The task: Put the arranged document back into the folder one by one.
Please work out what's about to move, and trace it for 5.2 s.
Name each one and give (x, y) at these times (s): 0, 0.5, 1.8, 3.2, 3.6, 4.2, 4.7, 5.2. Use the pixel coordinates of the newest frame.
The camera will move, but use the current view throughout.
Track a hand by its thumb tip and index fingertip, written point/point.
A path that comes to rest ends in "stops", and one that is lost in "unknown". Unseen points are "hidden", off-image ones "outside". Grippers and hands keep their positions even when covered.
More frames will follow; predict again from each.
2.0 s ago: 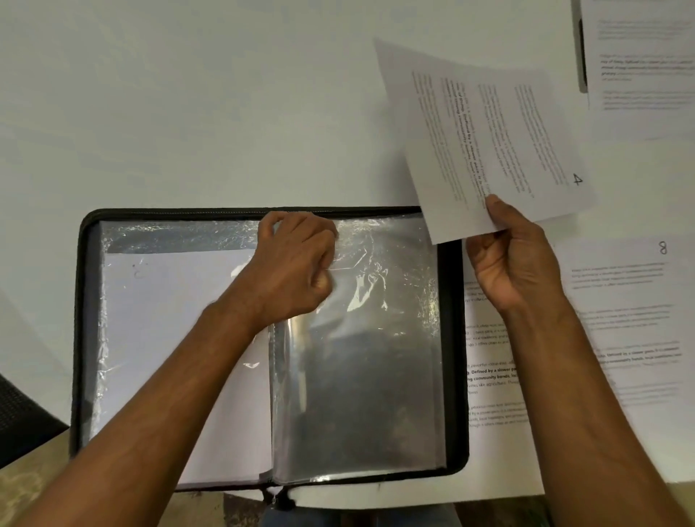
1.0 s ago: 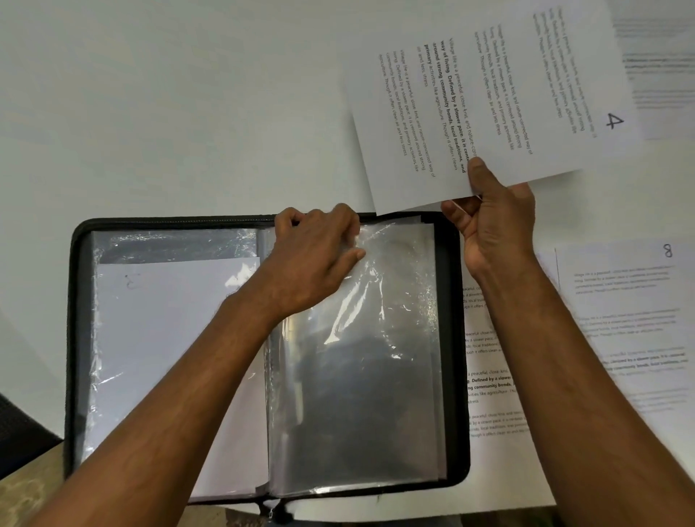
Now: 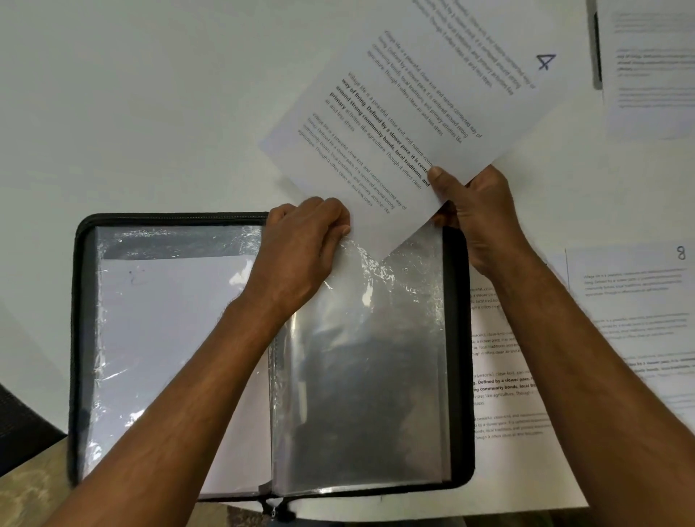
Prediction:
printed sheet numbered 4: (418, 109) (397, 129) (392, 126) (351, 196) (351, 225) (356, 254) (352, 279) (351, 304)
left hand: (340, 224)/(344, 232) (341, 224)/(347, 230) (280, 201)/(279, 205) (282, 189)/(263, 208) (281, 194)/(261, 210) (282, 197)/(274, 213) (285, 192)/(268, 212) (288, 209)/(268, 217)
right hand: (432, 171)/(436, 155) (427, 185)/(421, 171) (431, 180)/(417, 166) (397, 181)/(387, 173) (391, 168)/(382, 165) (387, 174)/(382, 170) (380, 179)/(378, 184) (352, 203)/(355, 209)

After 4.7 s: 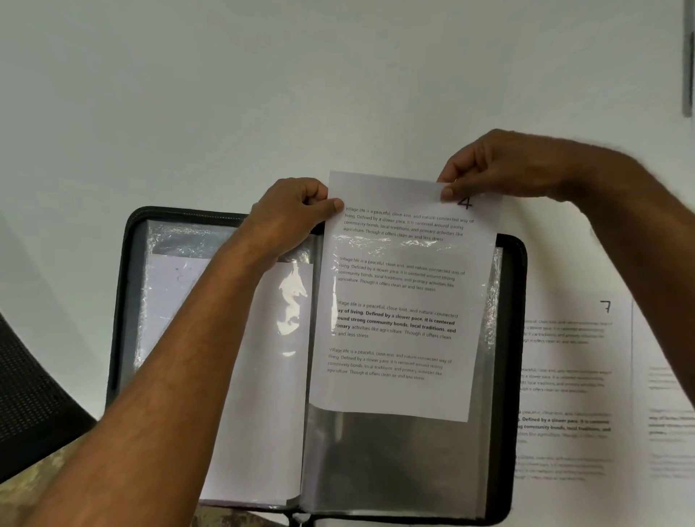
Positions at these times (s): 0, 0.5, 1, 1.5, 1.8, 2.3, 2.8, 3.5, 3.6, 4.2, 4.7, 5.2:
printed sheet numbered 4: (404, 299) (401, 326) (392, 365) (391, 395) (390, 396) (398, 401) (400, 406) (215, 449) (199, 464) (218, 393) (218, 390) (199, 397)
black zip folder with clear sleeves: (311, 364) (311, 364) (311, 364) (311, 364) (311, 364) (310, 362) (317, 357) (317, 369) (324, 363) (337, 354) (329, 349) (335, 272)
left hand: (342, 202)/(322, 221) (343, 220)/(323, 226) (344, 211)/(336, 221) (346, 208)/(337, 219) (347, 205)/(337, 217) (353, 274)/(332, 222) (368, 398)/(351, 345) (194, 349)/(248, 344) (153, 356)/(220, 355) (160, 366)/(149, 397) (181, 367)/(131, 348) (412, 339)/(394, 297)
right hand: (446, 197)/(442, 202) (413, 220)/(415, 226) (406, 260)/(414, 261) (417, 281)/(413, 287) (397, 246)/(427, 268) (448, 255)/(471, 229) (455, 373)/(440, 372) (263, 424)/(242, 394) (224, 451)/(209, 405) (241, 435)/(231, 375) (265, 403)/(251, 363) (462, 317)/(474, 283)

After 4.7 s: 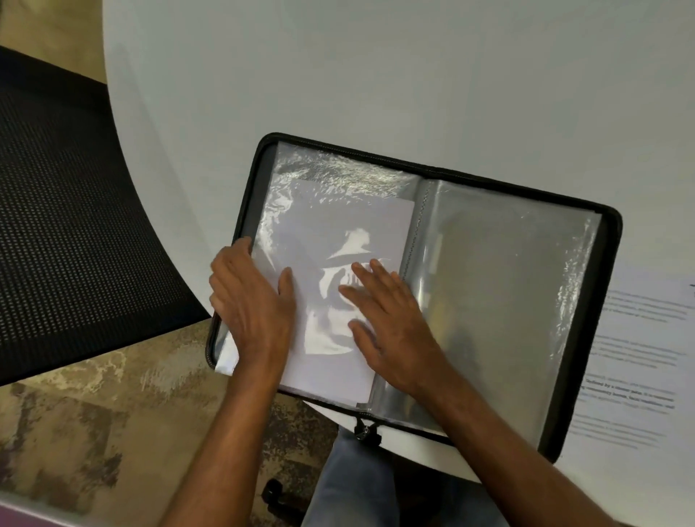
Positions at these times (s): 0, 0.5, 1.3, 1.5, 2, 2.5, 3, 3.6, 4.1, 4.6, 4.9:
printed sheet numbered 4: (337, 288) (300, 271) stops
printed sheet numbered 5: outside outside outside outside outside outside outside outside outside outside (650, 207)
black zip folder with clear sleeves: (404, 293) (421, 225) stops
left hand: (293, 273)/(258, 248) (502, 285)/(491, 245) outside outside outside outside outside outside outside outside/(690, 150) (637, 195)/(580, 217)
right hand: (361, 316)/(354, 280) (558, 271)/(577, 241) outside outside outside outside outside outside outside outside outside

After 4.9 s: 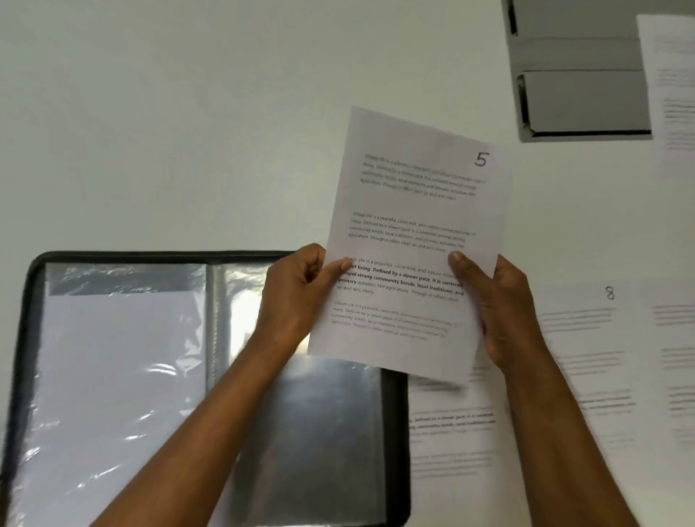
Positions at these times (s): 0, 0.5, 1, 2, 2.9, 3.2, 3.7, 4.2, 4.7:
printed sheet numbered 5: (413, 248) (357, 321) (406, 285) (423, 152) (318, 164) (308, 176) (316, 181) (314, 181) (307, 192)
black zip folder with clear sleeves: (212, 391) (212, 391) (202, 400) (199, 404) (194, 408) (195, 403) stops
left hand: (351, 260)/(326, 285) (258, 317)/(249, 280) (248, 318)/(246, 313) (282, 293)/(281, 297) (272, 274)/(270, 282) (273, 271)/(273, 276) (225, 255)/(216, 278) (202, 235)/(206, 237) (214, 236)/(212, 231)
right hand: (456, 258)/(455, 245) (394, 318)/(395, 311) (411, 335)/(418, 318) (396, 215)/(413, 208) (335, 221)/(340, 207) (334, 224)/(335, 208) (340, 225)/(338, 210) (341, 223)/(338, 209) (333, 230)/(326, 214)

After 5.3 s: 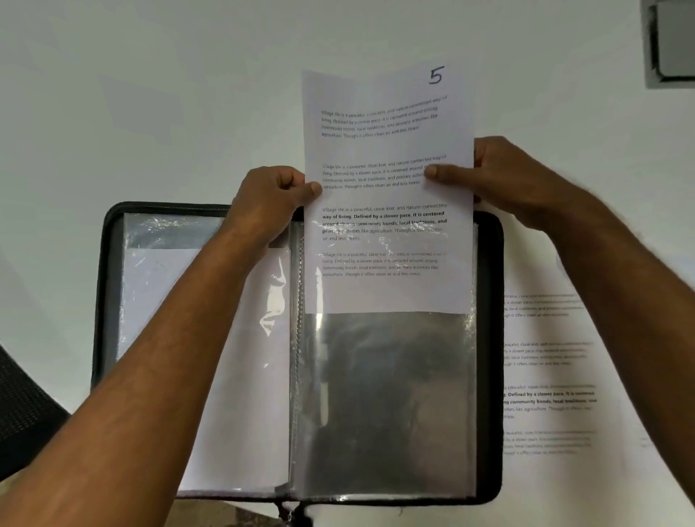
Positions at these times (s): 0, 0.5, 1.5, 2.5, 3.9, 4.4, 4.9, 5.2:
printed sheet numbered 5: (389, 193) (388, 215) (385, 279) (386, 327) (386, 373) (392, 377) (239, 382) (194, 375)
black zip folder with clear sleeves: (296, 353) (296, 353) (296, 353) (296, 353) (291, 353) (287, 355) (247, 391) (261, 382)
left hand: (319, 182)/(311, 199) (317, 180)/(308, 199) (323, 190)/(310, 203) (335, 199)/(325, 207) (335, 225)/(322, 205) (330, 364)/(317, 317) (203, 320)/(231, 308) (89, 331)/(158, 320)
right hand: (431, 171)/(422, 162) (428, 183)/(422, 181) (429, 175)/(430, 186) (399, 219)/(403, 224) (423, 232)/(427, 219) (427, 361)/(424, 343) (250, 382)/(239, 353) (180, 466)/(199, 380)

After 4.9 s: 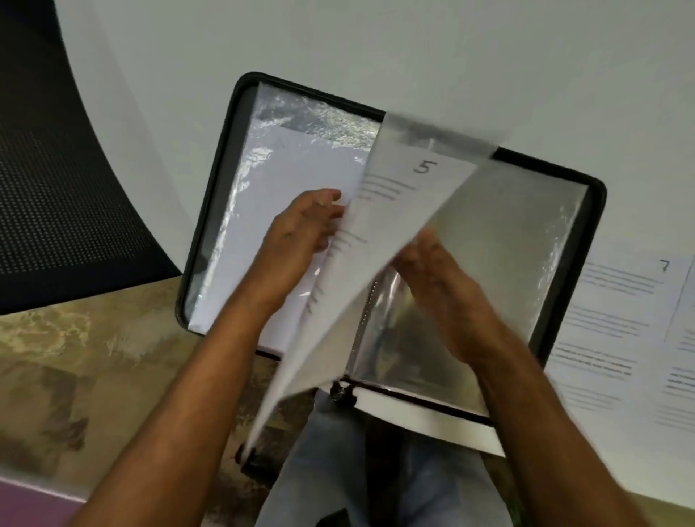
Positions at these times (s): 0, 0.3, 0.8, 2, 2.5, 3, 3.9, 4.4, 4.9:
printed sheet numbered 5: (353, 255) (304, 244) (307, 253) hidden hidden hidden hidden hidden hidden
black zip folder with clear sleeves: (380, 255) (385, 256) (386, 254) (406, 202) stops
left hand: (323, 197)/(340, 198) (234, 174)/(270, 191) (236, 226)/(224, 227) outside outside outside outside outside outside
right hand: (414, 236)/(364, 229) (294, 308)/(298, 253) (312, 307)/(309, 254) outside outside outside outside outside outside

